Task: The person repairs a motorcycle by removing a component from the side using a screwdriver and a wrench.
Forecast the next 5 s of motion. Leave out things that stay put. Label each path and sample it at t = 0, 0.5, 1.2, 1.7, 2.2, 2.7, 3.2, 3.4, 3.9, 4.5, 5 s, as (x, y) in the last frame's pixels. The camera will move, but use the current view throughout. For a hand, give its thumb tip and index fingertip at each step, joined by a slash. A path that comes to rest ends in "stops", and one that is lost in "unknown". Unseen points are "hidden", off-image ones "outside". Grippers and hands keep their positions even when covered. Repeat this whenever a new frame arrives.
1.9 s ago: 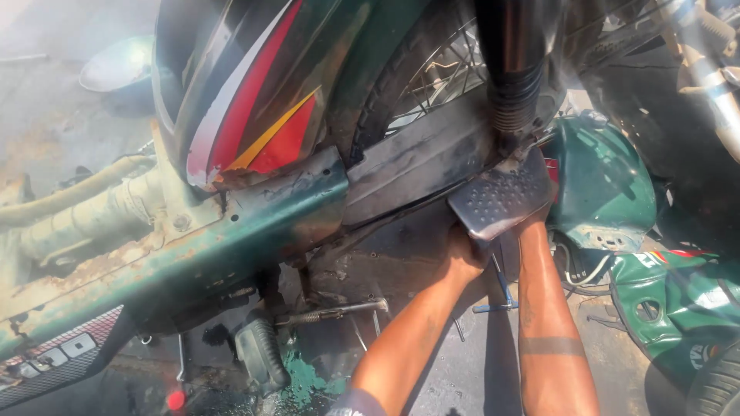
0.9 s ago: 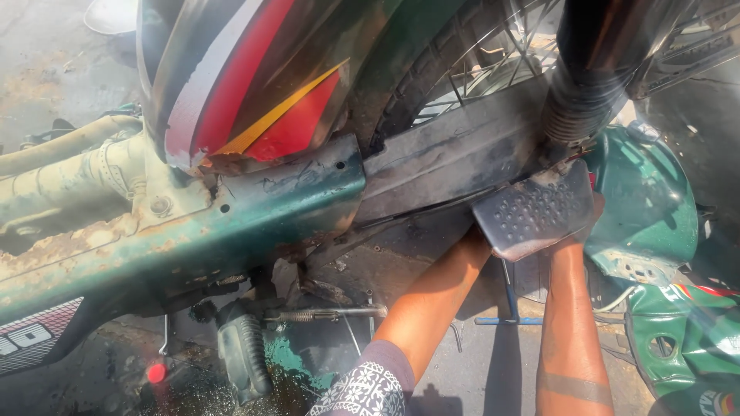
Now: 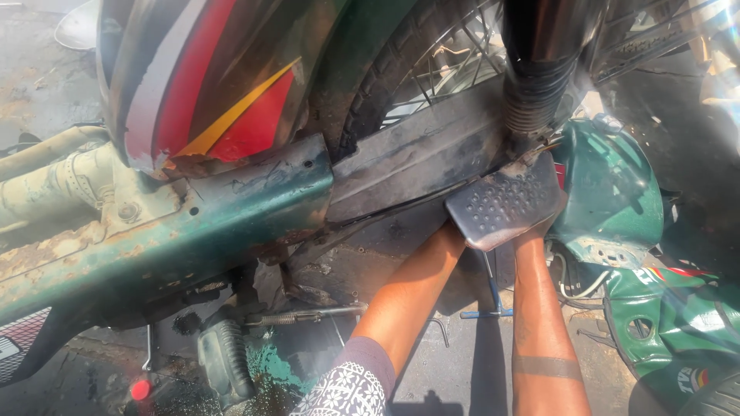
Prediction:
small metal bolt: hidden hidden (573, 172) (555, 169) (560, 161) (554, 163) hidden hidden hidden hidden hidden
left hand: (513, 169)/(515, 166) (554, 255)/(540, 251) (582, 211)/(593, 185) (584, 210)/(604, 171) (566, 212)/(576, 170) (573, 202)/(594, 175) (565, 215)/(601, 175) (558, 217)/(594, 173) (559, 203)/(594, 165) (556, 191)/(585, 171) (560, 209)/(596, 169)
right hand: (541, 174)/(535, 161) (532, 161)/(531, 149) (572, 179)/(572, 172) (555, 176)/(552, 169) (556, 173)/(559, 167) (551, 171)/(554, 165) (535, 171)/(544, 164) (523, 174)/(525, 168) (501, 181)/(502, 170) (505, 182)/(504, 170) (524, 180)/(528, 170)

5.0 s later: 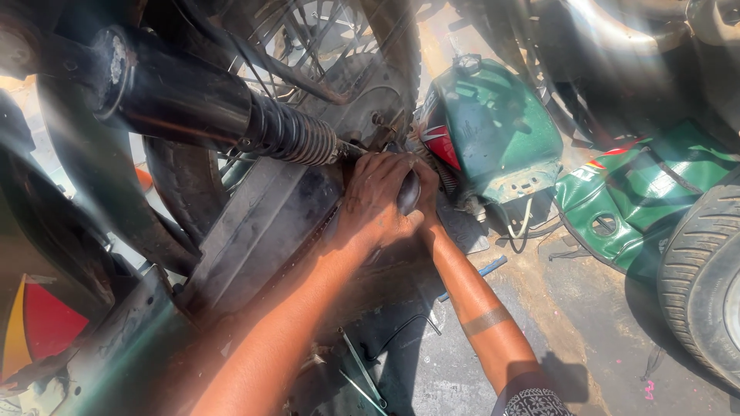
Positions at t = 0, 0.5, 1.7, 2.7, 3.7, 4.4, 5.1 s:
blue T-handle socket wrench: (486, 269) (486, 269) (486, 269) (486, 269) (486, 269) (486, 269) (472, 246)
left hand: (411, 207)/(409, 156) (407, 257)/(399, 263) (410, 178)/(415, 184) (414, 184)/(418, 188) (402, 186)/(408, 188) (406, 193)/(412, 194) (414, 192)/(419, 190)
right hand: (402, 173)/(402, 162) (404, 162)/(404, 151) (422, 169)/(422, 153) (434, 180)/(437, 167) (412, 184)/(416, 173) (421, 197)/(426, 187) (502, 267)/(506, 239)

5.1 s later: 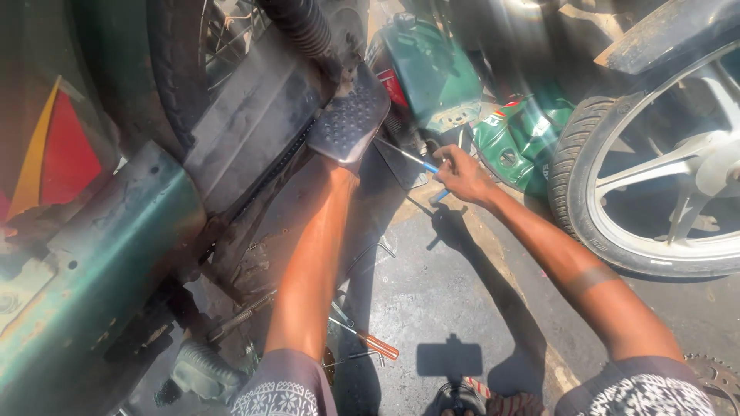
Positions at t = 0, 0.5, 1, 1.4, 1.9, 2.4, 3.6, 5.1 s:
blue T-handle socket wrench: (416, 161) (429, 149) (425, 140) (425, 139) (427, 136) (436, 124) (423, 123) (430, 123)
left hand: (363, 122)/(366, 123) (357, 78)/(365, 76) (356, 100)/(364, 98) (359, 96)/(367, 93) (357, 75)/(365, 69) (421, 125)/(409, 121) (432, 131)/(433, 131) (426, 128)/(429, 130)
right hand: (440, 176)/(440, 157) (455, 172)/(446, 152) (458, 178)/(457, 154) (469, 186)/(459, 157) (476, 192)/(459, 160) (473, 156)/(475, 130) (475, 145)/(476, 143) (469, 141)/(460, 161)

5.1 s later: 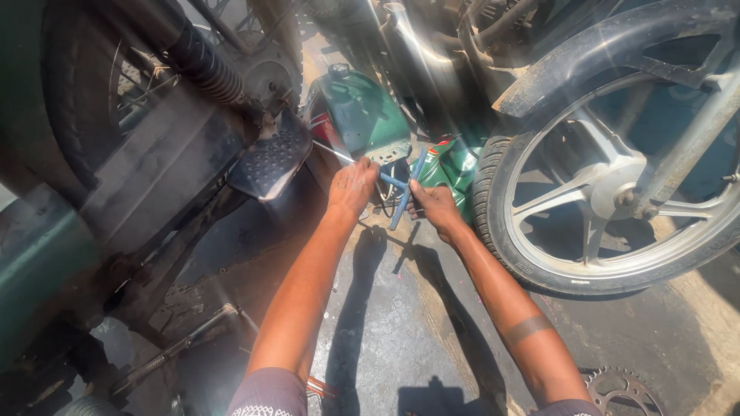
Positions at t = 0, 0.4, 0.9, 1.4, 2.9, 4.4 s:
blue T-handle socket wrench: (368, 169) (368, 170) (385, 144) (388, 139) (392, 163) (386, 172)
left hand: (367, 173)/(370, 174) (367, 176)/(369, 171) (403, 147)/(399, 143) (409, 146)/(407, 143) (408, 160)/(409, 156) (400, 172)/(403, 166)
right hand: (409, 183)/(404, 202) (411, 202)/(407, 180) (420, 154)/(417, 167) (438, 152)/(438, 160) (421, 178)/(429, 164) (416, 207)/(417, 175)

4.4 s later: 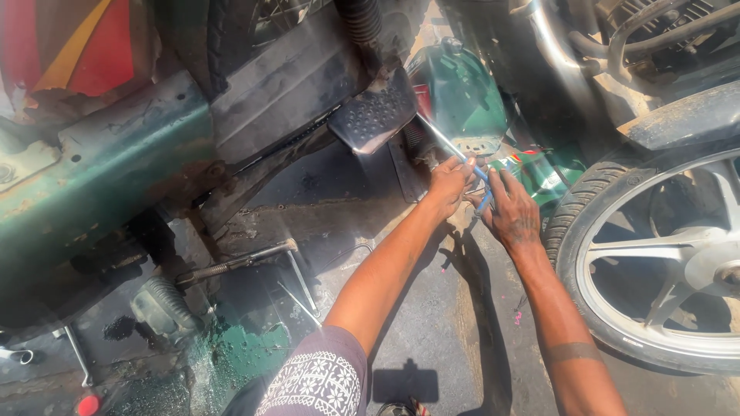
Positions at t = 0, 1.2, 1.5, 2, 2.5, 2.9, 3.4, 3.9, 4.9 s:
blue T-handle socket wrench: (460, 156) (411, 210) (347, 250) (319, 265) (305, 277) (307, 260) (299, 276) (291, 288) (302, 267)
left hand: (473, 161)/(477, 157) (335, 171)/(347, 184) (261, 174)/(270, 164) (251, 178)/(256, 162) (233, 185)/(243, 168) (234, 182)/(229, 164) (229, 194)/(235, 185) (233, 196)/(239, 195) (255, 215)/(244, 204)
right hand: (480, 201)/(496, 169) (457, 248)/(458, 246) (402, 310)/(401, 284) (387, 351)/(354, 309) (365, 351)/(340, 319) (361, 305)/(351, 312) (362, 314)/(344, 334) (328, 357)/(327, 331) (343, 319)/(346, 327)

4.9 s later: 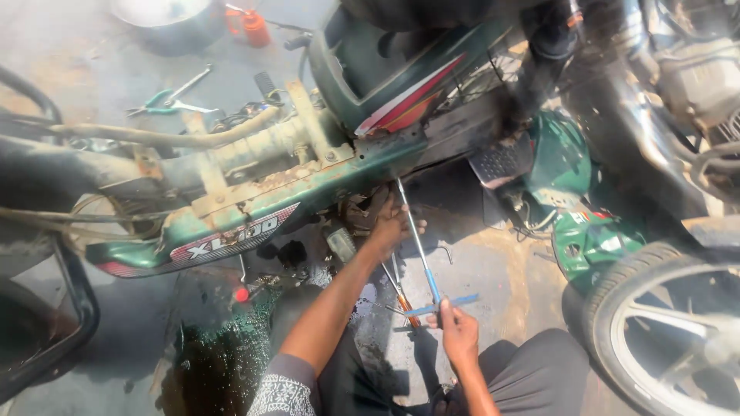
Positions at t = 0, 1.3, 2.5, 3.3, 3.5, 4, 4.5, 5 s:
left hand: (405, 207)/(391, 195) (404, 200)/(399, 189) (415, 217)/(416, 210) stops
right hand: (442, 303)/(436, 311) (452, 310)/(453, 310) (442, 316)/(472, 303) (446, 296)/(444, 304) (455, 298)/(441, 305) (454, 303)/(455, 305) (462, 304)/(467, 303) (460, 304)/(456, 305)

